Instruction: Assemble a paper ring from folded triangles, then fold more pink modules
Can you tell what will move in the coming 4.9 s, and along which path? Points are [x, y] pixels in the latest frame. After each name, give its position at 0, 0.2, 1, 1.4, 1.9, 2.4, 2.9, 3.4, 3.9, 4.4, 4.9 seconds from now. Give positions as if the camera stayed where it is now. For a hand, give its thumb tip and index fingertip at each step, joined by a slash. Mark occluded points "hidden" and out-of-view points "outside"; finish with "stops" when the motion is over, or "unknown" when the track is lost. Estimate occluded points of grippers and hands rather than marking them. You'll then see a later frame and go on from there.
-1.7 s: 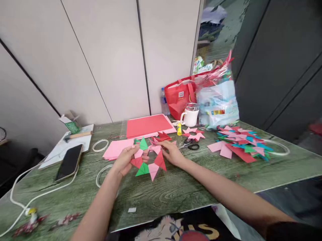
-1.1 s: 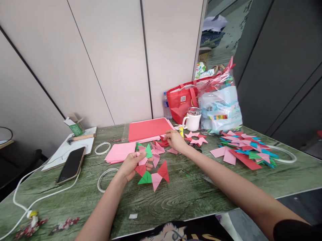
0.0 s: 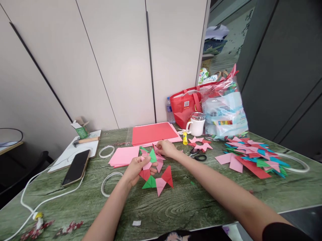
red, pink and green paper ring: [155, 173] [155, 172] [158, 167] [159, 167] [161, 170] [161, 171] [161, 170] [160, 168] [160, 167] [160, 166] [158, 164]
red folded paper triangle: [155, 147] [157, 144] [163, 148] [162, 151] [164, 154] [163, 154] [165, 154] [168, 147] [165, 150] [166, 150] [167, 155]
left hand: [153, 157]/[152, 161] [152, 157]/[152, 161] [152, 156]/[155, 157] [153, 156]/[155, 157] [156, 159]/[154, 162] [154, 158]/[155, 161] [155, 158]/[154, 162] [155, 157]/[155, 157] [155, 160]/[155, 153] [155, 159]/[157, 158] [156, 159]/[157, 158]
right hand: [159, 151]/[157, 150] [160, 145]/[158, 143] [162, 156]/[163, 152] [162, 155]/[163, 155] [163, 153]/[164, 154] [164, 156]/[163, 153] [162, 163]/[164, 155] [169, 143]/[166, 148] [166, 153]/[166, 149] [164, 154]/[165, 151] [164, 157]/[165, 154]

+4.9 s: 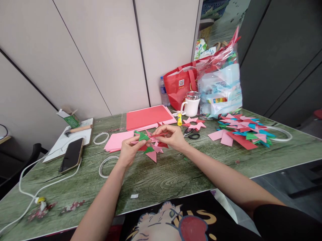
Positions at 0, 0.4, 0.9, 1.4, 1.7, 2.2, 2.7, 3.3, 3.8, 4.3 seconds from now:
right hand: [156, 139]/[157, 135] [156, 142]/[158, 138] [156, 144]/[160, 139] [156, 143]/[162, 139] [157, 143]/[162, 139] [158, 144]/[163, 139] [157, 144]/[163, 139] [157, 143]/[162, 138] stops

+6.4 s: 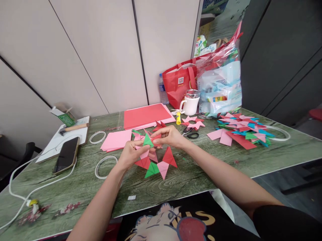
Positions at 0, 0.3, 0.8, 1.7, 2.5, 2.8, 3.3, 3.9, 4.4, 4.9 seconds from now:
red, pink and green paper ring: [156, 156] [156, 156] [156, 156] [148, 148] [145, 144] [144, 141] [147, 144] [148, 146] [149, 149] [149, 152]
red folded paper triangle: [156, 138] [156, 138] [155, 137] [142, 133] [136, 130] [134, 129] [139, 132] [141, 134] [142, 136] [143, 137]
pink folded paper triangle: hidden hidden hidden hidden [169, 136] [169, 136] [166, 129] [162, 123] [160, 127] [160, 128]
left hand: [152, 147]/[155, 144] [151, 147]/[155, 143] [151, 146]/[155, 144] [140, 137]/[141, 137] [134, 133]/[137, 131] [132, 132]/[137, 129] [140, 140]/[142, 133] [139, 137]/[141, 140] [140, 139]/[143, 142] [143, 139]/[143, 144]
right hand: [154, 143]/[150, 138] [153, 143]/[150, 138] [153, 144]/[150, 136] [153, 138]/[154, 138] [150, 154]/[150, 152] [164, 127]/[160, 126] [163, 130]/[169, 133] [162, 126]/[163, 128] [161, 125]/[164, 131] [161, 125]/[163, 121]

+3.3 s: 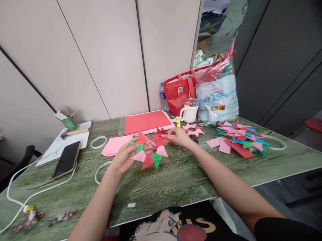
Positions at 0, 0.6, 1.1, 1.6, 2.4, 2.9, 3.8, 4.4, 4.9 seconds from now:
red, pink and green paper ring: [149, 149] [150, 152] [150, 155] [151, 157] [155, 159] [155, 157] [149, 146] [147, 148] [143, 147]
red folded paper triangle: [141, 138] [143, 140] [144, 141] [145, 143] [148, 145] [148, 145] [142, 145] [137, 138] [133, 136]
pink folded paper triangle: [168, 136] [164, 130] [162, 134] [162, 134] [160, 135] [160, 136] [163, 134] [169, 125] [164, 148]
left hand: [142, 145]/[144, 139] [142, 143]/[144, 145] [143, 144]/[145, 147] [145, 145]/[146, 150] [150, 149]/[153, 153] [149, 148]/[154, 151] [145, 148]/[144, 146] [141, 141]/[142, 141] [137, 138]/[137, 140]
right hand: [165, 136]/[170, 140] [163, 132]/[164, 134] [163, 132]/[166, 138] [163, 132]/[165, 127] [162, 133]/[159, 131] [159, 137]/[159, 132] [162, 138]/[164, 131] [170, 125]/[172, 123] [163, 141]/[153, 141]

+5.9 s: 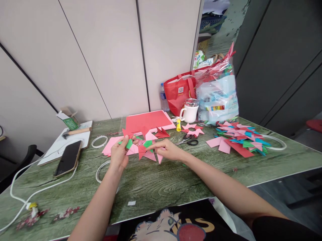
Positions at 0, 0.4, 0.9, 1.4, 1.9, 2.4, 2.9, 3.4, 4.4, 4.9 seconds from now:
red, pink and green paper ring: [139, 143] [142, 144] [146, 146] [146, 147] [143, 144] [143, 145] [147, 147] [151, 148] stops
red folded paper triangle: [127, 133] [132, 134] [140, 137] [137, 137] [133, 135] [133, 135] [139, 137] [143, 141] stops
pink folded paper triangle: [159, 157] [156, 165] [154, 166] [162, 144] [165, 148] [160, 160] [157, 156] [162, 133] [154, 142] [153, 144]
left hand: [131, 136]/[131, 138] [136, 138]/[135, 139] [141, 140]/[142, 140] [140, 139]/[140, 139] [134, 137]/[135, 138] [134, 137]/[134, 138] [140, 140]/[140, 140] [146, 148]/[147, 144] [144, 148]/[145, 144] [144, 148]/[143, 143]
right hand: [158, 151]/[146, 151] [154, 159]/[140, 152] [152, 160]/[138, 146] [162, 137]/[156, 137] [163, 142]/[153, 141] [158, 155]/[146, 154] [152, 150]/[146, 147] [159, 135]/[160, 131] [158, 142]/[155, 140] [158, 143]/[154, 143]

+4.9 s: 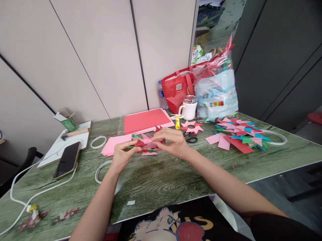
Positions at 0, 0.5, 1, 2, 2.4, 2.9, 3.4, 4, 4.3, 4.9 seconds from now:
pink folded paper triangle: [150, 144] [150, 144] [153, 143] [155, 144] [154, 143] [155, 141] [154, 141] [153, 141] stops
left hand: [142, 148]/[141, 143] [142, 148]/[142, 143] [145, 149]/[146, 144] [142, 147]/[141, 142] [143, 147]/[143, 144] [146, 148]/[147, 150] [148, 148]/[148, 153] stops
right hand: [156, 142]/[151, 142] [156, 142]/[152, 142] [153, 145]/[150, 143] [155, 144]/[152, 146] [154, 144]/[151, 144] [151, 145]/[150, 142] [150, 146]/[148, 143] [148, 145]/[147, 142] [148, 144]/[148, 142] [149, 141]/[147, 136]

